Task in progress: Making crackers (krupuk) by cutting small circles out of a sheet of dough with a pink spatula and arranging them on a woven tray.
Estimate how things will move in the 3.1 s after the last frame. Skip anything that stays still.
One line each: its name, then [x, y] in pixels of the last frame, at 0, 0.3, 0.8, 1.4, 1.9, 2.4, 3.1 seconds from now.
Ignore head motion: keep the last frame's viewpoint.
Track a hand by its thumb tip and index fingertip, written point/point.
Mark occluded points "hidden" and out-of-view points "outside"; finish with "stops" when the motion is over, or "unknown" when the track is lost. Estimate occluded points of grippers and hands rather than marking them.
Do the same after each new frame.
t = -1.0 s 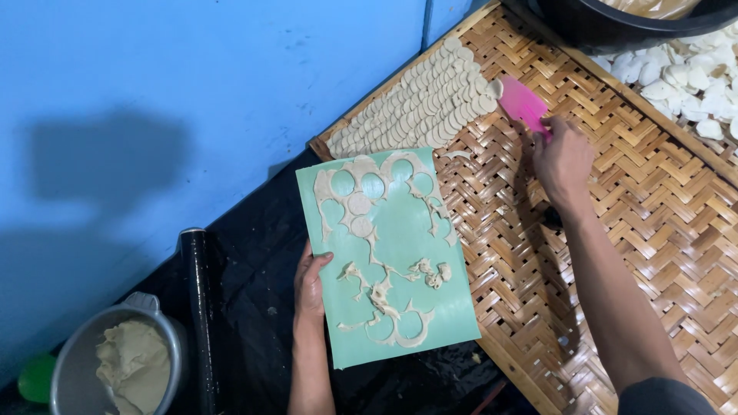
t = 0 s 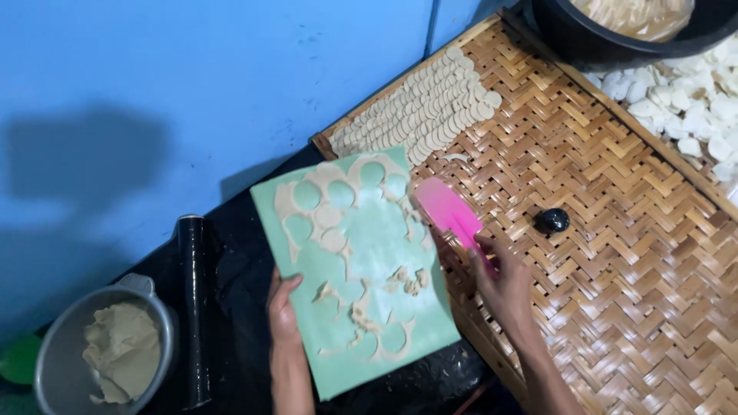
pink spatula: [453, 218] [390, 233] [349, 253] [307, 265] [306, 302] [301, 287] [320, 256]
left hand: [299, 278]/[300, 245] [255, 344]/[263, 316] [230, 309]/[227, 289] [207, 302]/[208, 292] [209, 304]/[210, 297] [211, 305]/[214, 301] [204, 276]/[220, 281]
right hand: [474, 254]/[479, 240] [415, 263]/[419, 246] [377, 282]/[379, 266] [337, 286]/[334, 268] [349, 306]/[334, 295] [344, 289]/[326, 279] [351, 279]/[350, 260]

